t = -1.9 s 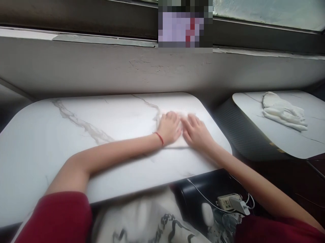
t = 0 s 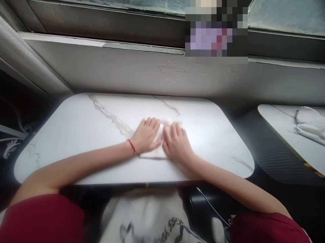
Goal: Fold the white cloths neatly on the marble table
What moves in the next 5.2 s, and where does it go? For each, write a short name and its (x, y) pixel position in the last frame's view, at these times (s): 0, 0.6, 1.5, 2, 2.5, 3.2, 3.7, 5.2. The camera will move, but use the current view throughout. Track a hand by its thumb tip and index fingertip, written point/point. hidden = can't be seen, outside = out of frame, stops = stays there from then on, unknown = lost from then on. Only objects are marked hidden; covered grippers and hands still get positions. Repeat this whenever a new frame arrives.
folded white cloth: (160, 139) (138, 130) (120, 105) (123, 117) (93, 153) (86, 114) (103, 103) (126, 138)
left hand: (161, 135)/(159, 123) (140, 127)/(137, 116) (120, 104)/(117, 95) (118, 115)/(119, 105) (87, 164)/(87, 141) (80, 115)/(79, 105) (101, 102)/(100, 94) (123, 137)/(120, 123)
right hand: (164, 138)/(166, 127) (143, 130)/(141, 116) (122, 105)/(121, 97) (121, 117)/(126, 108) (83, 170)/(84, 155) (79, 122)/(78, 114) (105, 104)/(100, 100) (124, 146)/(122, 137)

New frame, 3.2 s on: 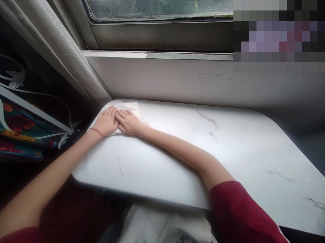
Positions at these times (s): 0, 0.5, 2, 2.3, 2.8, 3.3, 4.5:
folded white cloth: (122, 117) (136, 107) (160, 146) (171, 119) (177, 111) (178, 111) (212, 172)
left hand: (117, 118)/(116, 109) (134, 106)/(133, 98) (157, 146)/(154, 130) (169, 119)/(166, 107) (176, 110)/(174, 102) (176, 110)/(174, 102) (214, 170)/(211, 149)
right hand: (117, 125)/(115, 117) (138, 109)/(133, 105) (158, 155)/(156, 145) (171, 124)/(167, 118) (179, 116)/(172, 105) (179, 116)/(173, 107) (217, 176)/(206, 163)

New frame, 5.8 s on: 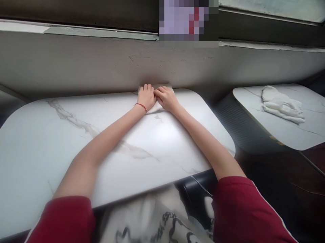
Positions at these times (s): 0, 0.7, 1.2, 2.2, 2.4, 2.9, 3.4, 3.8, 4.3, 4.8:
folded white cloth: (156, 99) (183, 146) (182, 108) (183, 99) (187, 103) (210, 134) (196, 122) (171, 102) (167, 99) (167, 99)
left hand: (155, 94)/(152, 93) (185, 145)/(178, 137) (184, 106)/(180, 102) (184, 97)/(180, 94) (187, 101)/(183, 98) (214, 133)/(207, 126) (197, 120)/(192, 113) (172, 99)/(169, 95) (169, 95)/(168, 91) (168, 93)/(166, 92)
right hand: (156, 95)/(153, 97) (188, 147)/(176, 142) (186, 107)/(181, 108) (186, 97)/(181, 96) (190, 103)/(185, 101) (216, 135)/(207, 128) (202, 121)/(194, 119) (176, 100)/(171, 99) (172, 96)/(168, 96) (171, 95)/(166, 96)

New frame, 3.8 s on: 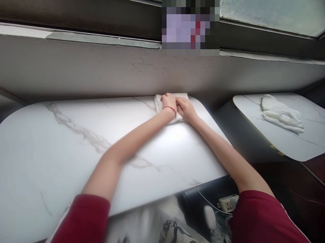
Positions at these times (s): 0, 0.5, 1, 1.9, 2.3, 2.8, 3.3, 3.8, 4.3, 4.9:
folded white cloth: (173, 108) (168, 105) (168, 105) (161, 164) (147, 129) (138, 109) (138, 108) (137, 107) (138, 107) (138, 119)
left hand: (173, 106)/(170, 101) (170, 101)/(169, 97) (169, 100)/(167, 98) (161, 162)/(157, 147) (147, 126)/(145, 119) (133, 103)/(131, 99) (133, 103)/(132, 100) (133, 103)/(132, 100) (133, 102)/(132, 99) (133, 117)/(132, 114)
right hand: (178, 107)/(173, 105) (174, 102)/(169, 102) (172, 102)/(168, 102) (164, 167)/(152, 159) (149, 129)/(144, 128) (136, 103)/(134, 104) (135, 102)/(133, 102) (135, 102)/(134, 103) (136, 99)/(134, 101) (136, 116)/(134, 114)

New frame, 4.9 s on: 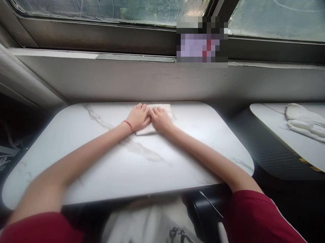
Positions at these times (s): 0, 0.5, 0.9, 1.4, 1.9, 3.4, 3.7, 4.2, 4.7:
folded white cloth: (153, 119) (142, 150) (120, 123) (108, 114) (109, 112) (56, 172) (75, 139) (99, 113) (111, 144)
left hand: (150, 117)/(148, 114) (138, 147)/(139, 135) (118, 122)/(118, 113) (104, 114)/(103, 106) (103, 113)/(103, 106) (41, 172)/(48, 169) (67, 136)/(70, 135) (91, 112)/(92, 105) (102, 146)/(103, 134)
right hand: (153, 116)/(150, 115) (141, 151)/(136, 140) (120, 125)/(118, 116) (108, 114)/(104, 108) (108, 113)/(104, 108) (44, 183)/(43, 161) (67, 144)/(69, 130) (94, 116)/(94, 109) (105, 156)/(103, 137)

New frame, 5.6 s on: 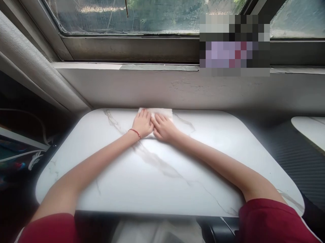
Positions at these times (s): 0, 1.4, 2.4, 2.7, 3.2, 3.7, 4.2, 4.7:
folded white cloth: (154, 122) (177, 147) (191, 123) (193, 119) (194, 118) (219, 147) (261, 171) (230, 131)
left hand: (151, 122)/(150, 114) (178, 142)/(171, 135) (186, 116)/(185, 113) (188, 110)/(187, 110) (189, 113)/(186, 110) (215, 141)/(209, 134) (260, 175)/(257, 154) (229, 133)/(227, 119)
right hand: (153, 129)/(151, 117) (182, 146)/(181, 146) (189, 123)/(184, 118) (191, 117)/(186, 114) (192, 118)/(186, 112) (222, 147)/(211, 134) (266, 174)/(255, 155) (231, 132)/(224, 121)

